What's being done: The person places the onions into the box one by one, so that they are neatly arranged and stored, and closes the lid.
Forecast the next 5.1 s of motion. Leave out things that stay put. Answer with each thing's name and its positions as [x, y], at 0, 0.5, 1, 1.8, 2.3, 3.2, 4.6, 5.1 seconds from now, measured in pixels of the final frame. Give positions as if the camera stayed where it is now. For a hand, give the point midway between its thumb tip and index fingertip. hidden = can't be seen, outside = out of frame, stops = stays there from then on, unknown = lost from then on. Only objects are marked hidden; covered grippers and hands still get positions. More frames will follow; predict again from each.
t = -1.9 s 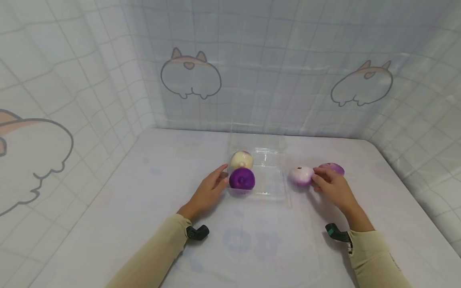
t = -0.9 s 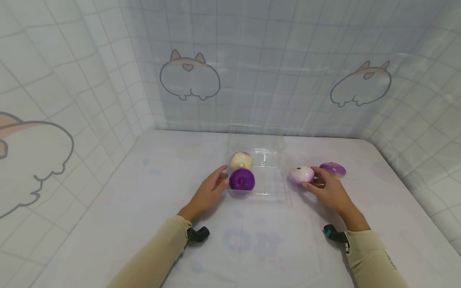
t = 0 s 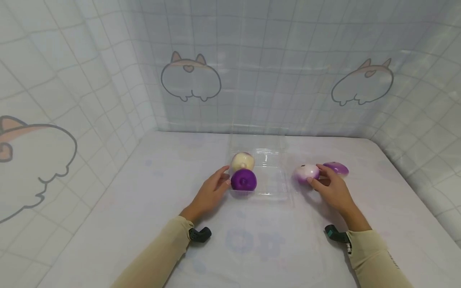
light purple and white onion: [306, 174] [308, 172] [308, 171] [310, 166] [308, 160] [302, 155] [286, 149] [281, 152]
right hand: [309, 173] [311, 171] [311, 170] [312, 164] [312, 153] [303, 146] [283, 142] [277, 146]

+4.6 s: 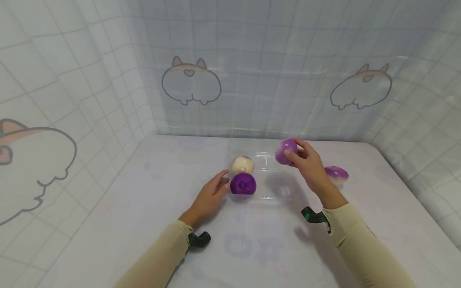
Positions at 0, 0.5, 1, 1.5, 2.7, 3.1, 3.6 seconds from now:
light purple and white onion: [287, 152] [282, 155] [279, 157] [277, 157] [270, 165] [268, 166] [268, 168]
right hand: [284, 145] [278, 149] [274, 150] [271, 151] [264, 159] [262, 161] [262, 164]

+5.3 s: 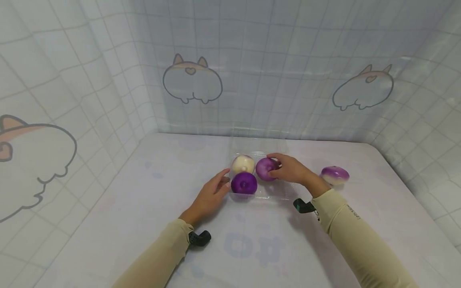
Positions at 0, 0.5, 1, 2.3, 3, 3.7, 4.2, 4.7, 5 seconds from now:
right hand: [263, 166] [264, 166] [264, 165] [273, 158] [308, 155] [332, 157] [348, 158] [348, 165] [344, 167]

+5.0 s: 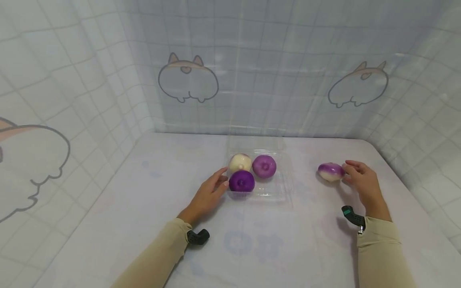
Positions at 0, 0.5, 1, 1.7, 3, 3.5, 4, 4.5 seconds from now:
purple and cream onion: [331, 172] [331, 171] [329, 172] [324, 168] [309, 168] [306, 166] [307, 162] [306, 158]
right hand: [341, 163] [337, 164] [333, 166] [331, 163] [309, 162] [306, 158] [311, 155] [308, 152]

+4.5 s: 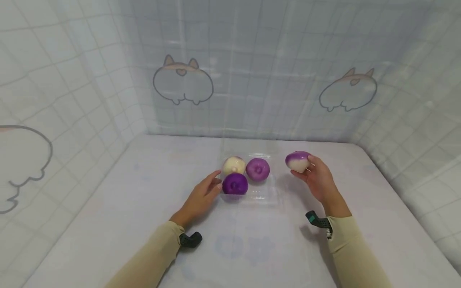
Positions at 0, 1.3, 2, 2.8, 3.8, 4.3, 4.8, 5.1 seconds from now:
purple and cream onion: [298, 162] [285, 163] [278, 167] [270, 172] [269, 171] [265, 174] [260, 181] [261, 183]
right hand: [300, 155] [284, 154] [271, 159] [260, 169] [260, 170] [256, 173] [253, 177] [254, 179]

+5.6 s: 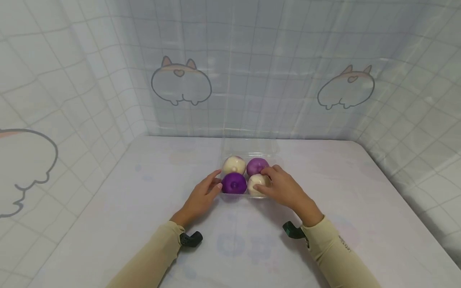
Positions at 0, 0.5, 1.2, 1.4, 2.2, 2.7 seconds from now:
right hand: [252, 184] [255, 178] [280, 153] [281, 152] [277, 152] [270, 151]

